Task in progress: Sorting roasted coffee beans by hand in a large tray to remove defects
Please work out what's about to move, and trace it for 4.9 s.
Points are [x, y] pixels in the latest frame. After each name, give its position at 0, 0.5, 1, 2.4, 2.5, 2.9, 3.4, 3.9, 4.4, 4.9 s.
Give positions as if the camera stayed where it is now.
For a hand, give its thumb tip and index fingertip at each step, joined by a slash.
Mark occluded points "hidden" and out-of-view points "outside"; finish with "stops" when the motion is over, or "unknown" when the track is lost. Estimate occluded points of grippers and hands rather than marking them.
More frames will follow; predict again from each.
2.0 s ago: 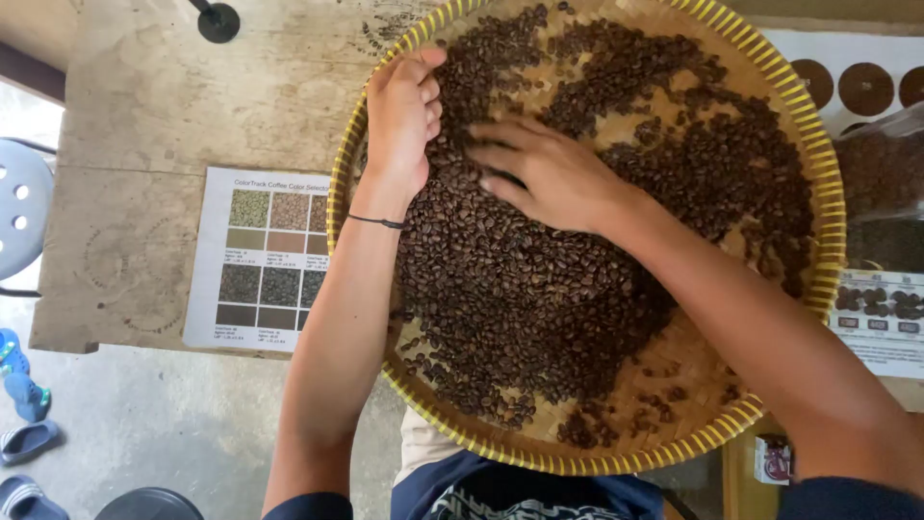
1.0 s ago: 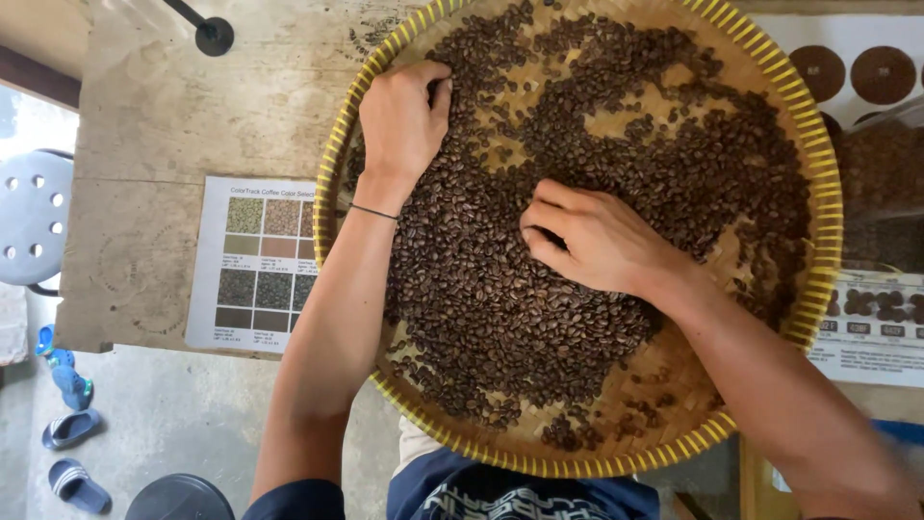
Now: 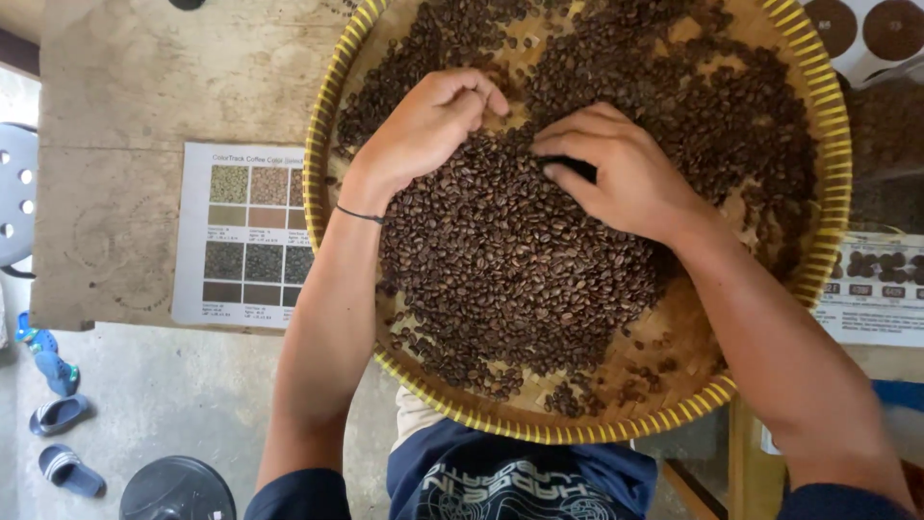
left hand: [481, 96]/[506, 116] [485, 145]/[498, 138] [493, 125]/[499, 130] [496, 162]/[506, 167] [495, 156]/[508, 158] [517, 218]/[528, 196] [516, 245]/[524, 230] [528, 214]/[519, 211] [500, 96]/[494, 112] [490, 121]/[515, 119]
right hand: [548, 170]/[530, 151] [541, 166]/[546, 154] [580, 112]/[576, 118] [580, 153]/[565, 142] [551, 197]/[544, 184] [569, 176]/[562, 174] [577, 202]/[563, 194] [551, 254]/[536, 236] [529, 249]/[511, 240] [528, 244]/[510, 234]

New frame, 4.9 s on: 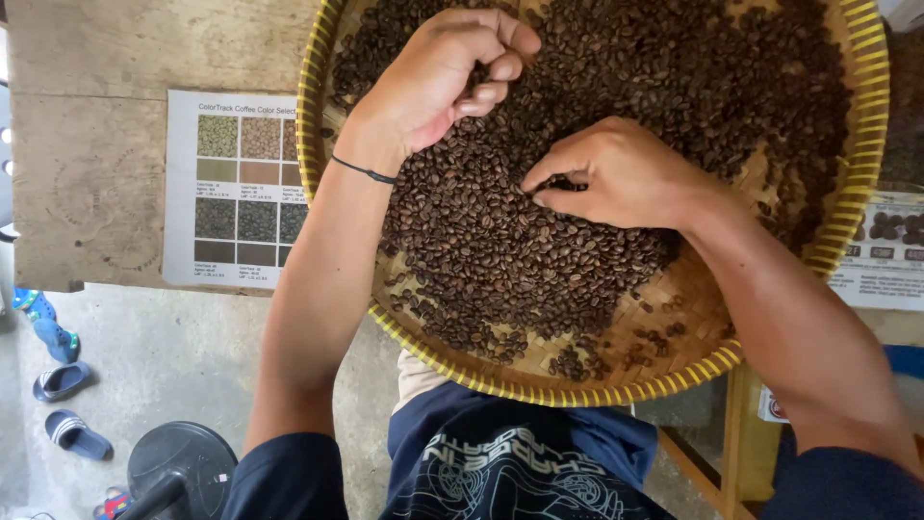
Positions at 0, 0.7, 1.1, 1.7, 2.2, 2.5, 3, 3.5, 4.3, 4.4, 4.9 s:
handful of defective coffee beans: hidden hidden hidden hidden hidden hidden [562, 115] [548, 107] [526, 95] [534, 101] hidden
left hand: [501, 59]/[528, 56] [521, 224]/[528, 217] [526, 112]/[521, 121] [518, 25]/[525, 66] [563, 117]/[544, 142] [547, 125]/[528, 140] [565, 40]/[600, 87] outside/[494, 58] [537, 31]/[555, 75] [548, 33]/[571, 84] outside/[463, 46]
right hand: [538, 198]/[519, 188] [612, 107]/[595, 121] [572, 253]/[547, 264] [510, 216]/[482, 197] [622, 70]/[595, 86] [612, 81]/[593, 91] [620, 59]/[617, 92] [582, 154]/[565, 145] [585, 130]/[584, 122] [589, 106]/[597, 103] [546, 209]/[508, 206]

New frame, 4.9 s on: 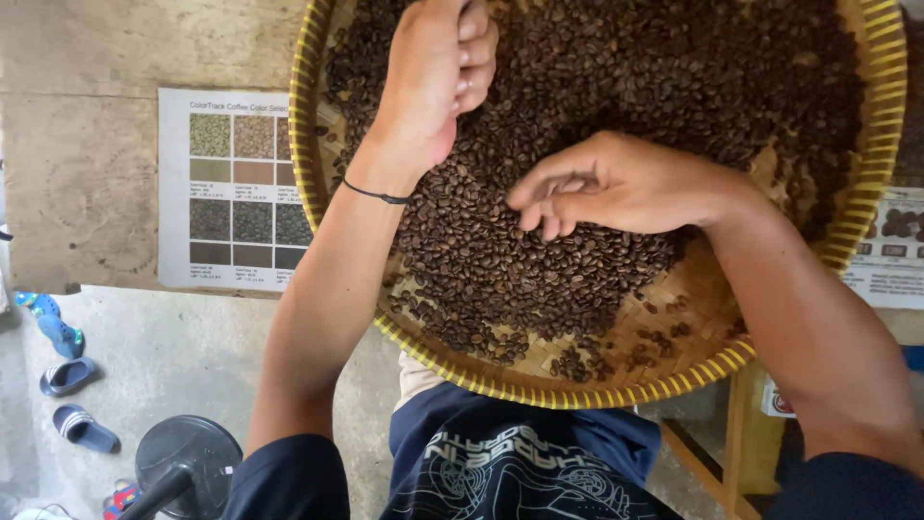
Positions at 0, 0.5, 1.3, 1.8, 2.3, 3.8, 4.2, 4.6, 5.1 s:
handful of defective coffee beans: hidden hidden [465, 63] hidden hidden hidden [482, 57] [422, 31] [436, 40]
left hand: outside/[459, 41] [487, 6]/[450, 36] [493, 13]/[503, 5] [483, 2]/[507, 12] outside/[460, 37] [572, 76]/[558, 108] outside/[501, 27] outside outside
right hand: [547, 210]/[508, 206] [598, 102]/[575, 109] [565, 146]/[537, 149] [632, 47]/[617, 47] [543, 182]/[511, 175] [571, 95]/[570, 85] [605, 65]/outside [468, 230]/[442, 149] [544, 174]/[517, 150]

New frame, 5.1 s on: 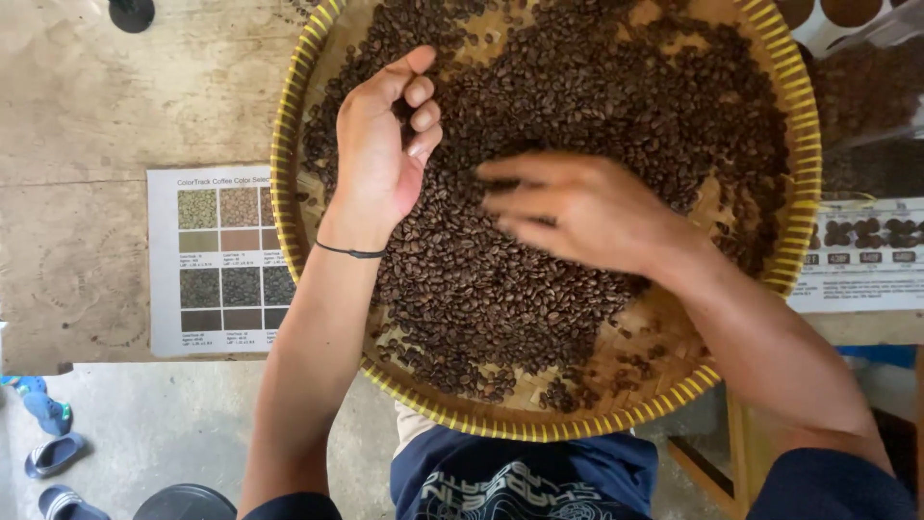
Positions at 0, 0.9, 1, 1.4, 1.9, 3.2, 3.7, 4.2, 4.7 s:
handful of defective coffee beans: [403, 118] [407, 120] hidden hidden hidden hidden hidden [601, 127] hidden
left hand: [405, 75]/[430, 54] [409, 89]/[433, 62] [406, 86]/[432, 69] [426, 93]/[455, 84] [451, 99]/[480, 95] [493, 115]/[511, 114] [473, 100]/[493, 109] [583, 134]/[581, 136] [583, 166]/[595, 112]
right hand: [512, 227]/[485, 207] [491, 268]/[448, 251] [506, 276]/[452, 256] [582, 277]/[527, 258] [619, 198]/[621, 148] [568, 336]/[561, 265] [548, 151]/[521, 137] [644, 89]/[613, 103] [677, 129]/[608, 88]

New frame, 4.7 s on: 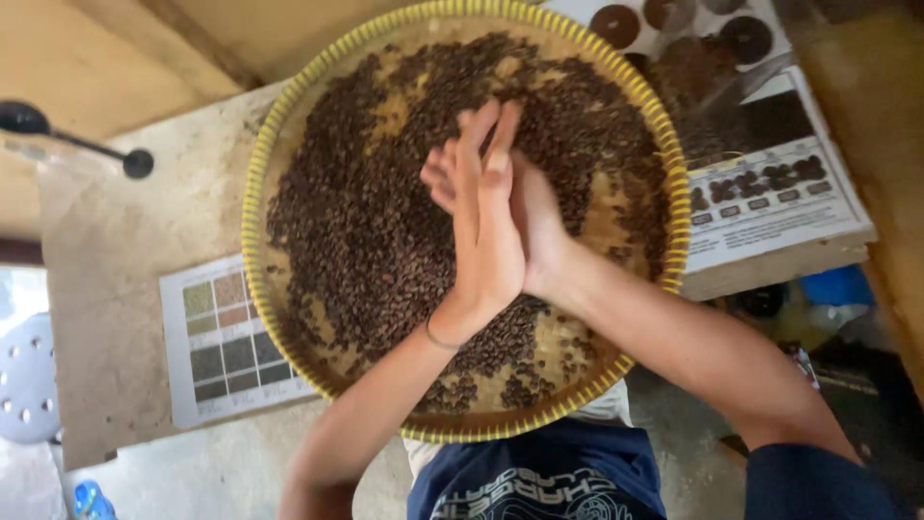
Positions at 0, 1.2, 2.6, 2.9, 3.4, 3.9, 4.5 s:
left hand: [466, 195]/[453, 154] [509, 293]/[507, 257] [490, 247]/[490, 227] [499, 213]/[510, 206] [485, 199]/[490, 197] [458, 185]/[456, 185] [469, 195]/[490, 219]
right hand: [490, 152]/[448, 136] outside [562, 213]/[552, 203] [535, 215]/[531, 202] [547, 213]/[552, 212] [531, 240]/[525, 229] [501, 229]/[492, 211]

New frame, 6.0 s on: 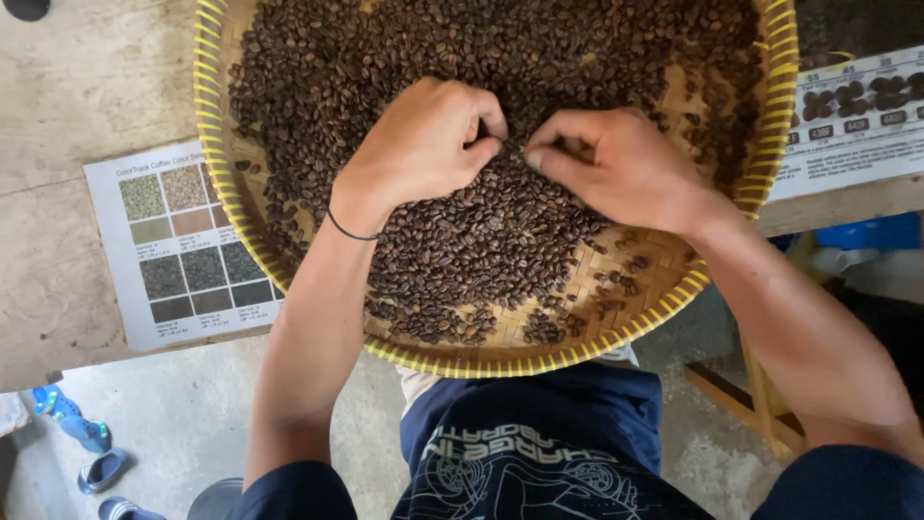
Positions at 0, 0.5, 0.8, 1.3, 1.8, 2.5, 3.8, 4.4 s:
left hand: [493, 145]/[502, 150] [458, 136]/[480, 133] [464, 127]/[481, 128] [455, 163]/[469, 160] [436, 56]/[453, 77] [388, 54]/[408, 54] [378, 183]/[386, 175] [250, 119]/[260, 142]
right hand: [536, 155]/[525, 159] [514, 211]/[499, 205] [510, 216]/[499, 202] [545, 123]/[521, 141] [522, 186]/[516, 182] [510, 106]/[498, 102] [407, 137]/[387, 138] [396, 161]/[391, 158]

